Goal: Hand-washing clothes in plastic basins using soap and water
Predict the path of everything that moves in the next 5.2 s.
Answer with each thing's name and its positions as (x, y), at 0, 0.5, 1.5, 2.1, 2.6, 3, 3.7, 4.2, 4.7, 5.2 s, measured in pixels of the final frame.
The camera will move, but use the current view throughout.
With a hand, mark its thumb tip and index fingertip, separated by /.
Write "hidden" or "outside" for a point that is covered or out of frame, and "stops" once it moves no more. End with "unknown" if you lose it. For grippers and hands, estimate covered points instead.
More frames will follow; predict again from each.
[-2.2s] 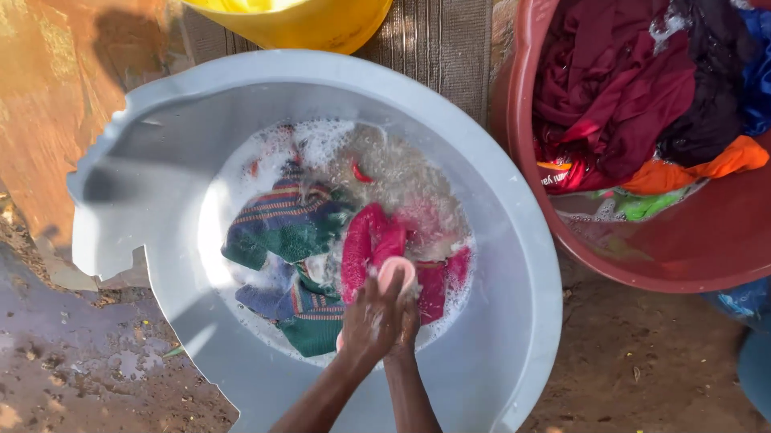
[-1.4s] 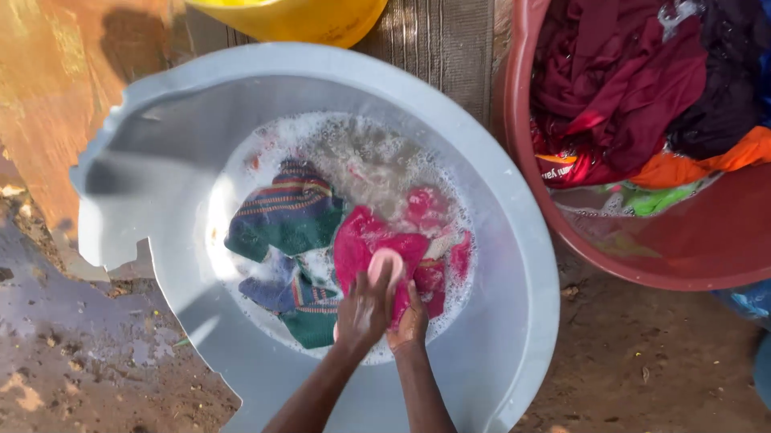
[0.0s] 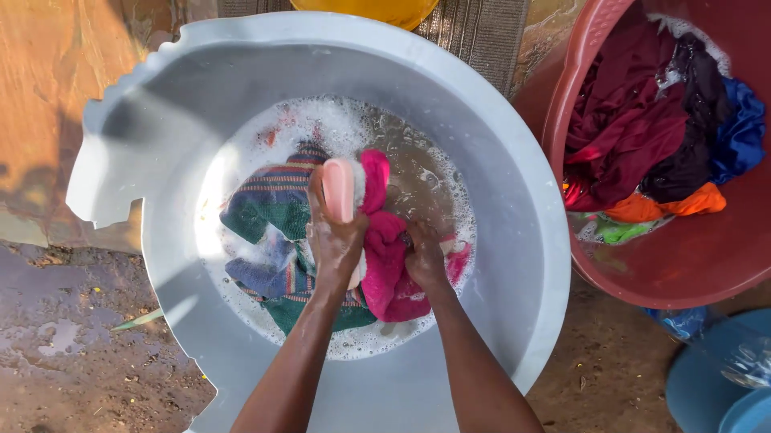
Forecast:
pink scrub brush: (343, 210) (371, 203) (469, 342) (507, 321) (463, 250) (487, 249) (469, 277) (400, 295) (419, 307) (383, 272)
bright pink garment: (389, 255) (403, 232) (442, 239) (437, 231) (438, 239) (441, 226) (442, 226) (451, 238) (431, 225) (416, 238)
left hand: (367, 221)/(324, 169) (395, 205)/(385, 174) (482, 326)/(461, 291) (518, 287)/(499, 252) (496, 247)/(479, 220) (510, 245)/(495, 212) (479, 265)/(463, 228) (406, 271)/(384, 268) (437, 290)/(424, 281) (405, 258)/(391, 248)
right hand: (412, 246)/(398, 225) (438, 224)/(443, 229) (550, 288)/(566, 310) (558, 249)/(558, 260) (566, 254)/(563, 294) (568, 251)/(558, 271) (557, 250)/(556, 256) (564, 257)/(560, 265) (377, 206)/(362, 185) (436, 201)/(448, 219)

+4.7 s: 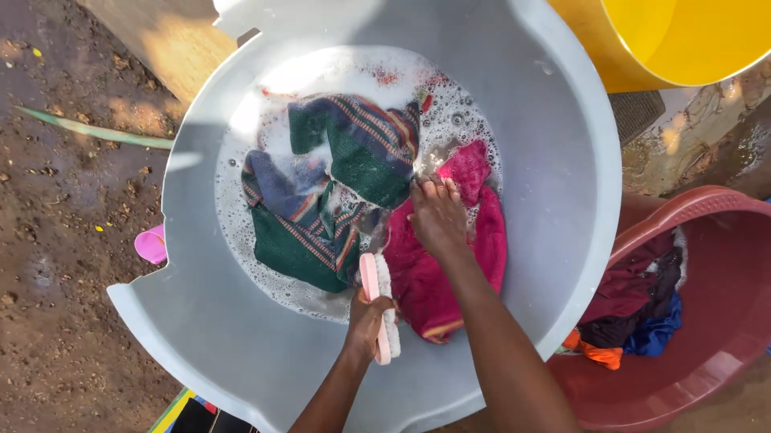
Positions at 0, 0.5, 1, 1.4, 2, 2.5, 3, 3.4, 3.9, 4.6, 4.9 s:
pink scrub brush: (379, 307) (394, 265) (509, 325) (513, 318) (418, 249) (312, 257) stops
bright pink garment: (448, 253) (460, 263) (458, 250) (461, 249) (472, 262) (453, 277) (443, 246) (407, 221) (443, 225) (411, 263) (412, 274)
left hand: (398, 301)/(388, 286) (414, 265)/(397, 245) (513, 325)/(507, 284) (517, 329)/(514, 288) (446, 261)/(440, 230) (387, 239)/(404, 210) (418, 276)/(415, 269) (429, 201)/(456, 182) (442, 238)/(445, 222) (431, 259)/(419, 206) (447, 309)/(440, 300)
right hand: (416, 206)/(416, 180) (500, 248)/(500, 268) (567, 293)/(555, 314) (574, 301)/(564, 325) (580, 303)/(574, 338) (539, 369)/(548, 417) (476, 287)/(481, 300) (426, 224)/(437, 211) (463, 237)/(436, 249) (394, 273)/(396, 266) (447, 277)/(429, 266)

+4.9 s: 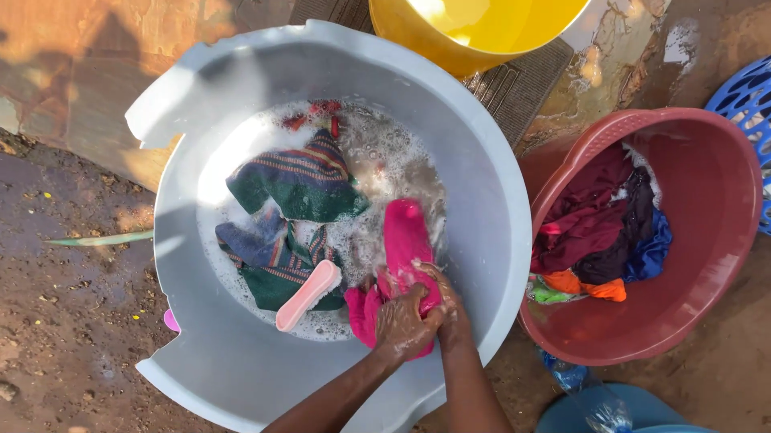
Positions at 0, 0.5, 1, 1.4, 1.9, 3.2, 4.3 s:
bright pink garment: (395, 279) (381, 270) (394, 280) (388, 244) (385, 246) (374, 299) (377, 301)
left hand: (430, 300)/(425, 294) (401, 253)/(383, 229) (411, 239)/(400, 248) (390, 199)/(386, 165) (404, 214)/(413, 203) (394, 279)/(393, 264) (434, 310)/(409, 309)
right hand: (428, 271)/(413, 265) (391, 269)/(393, 262) (414, 244)/(410, 256) (418, 213)/(439, 215) (415, 187)/(414, 179) (420, 262)/(390, 287) (403, 260)/(391, 258)

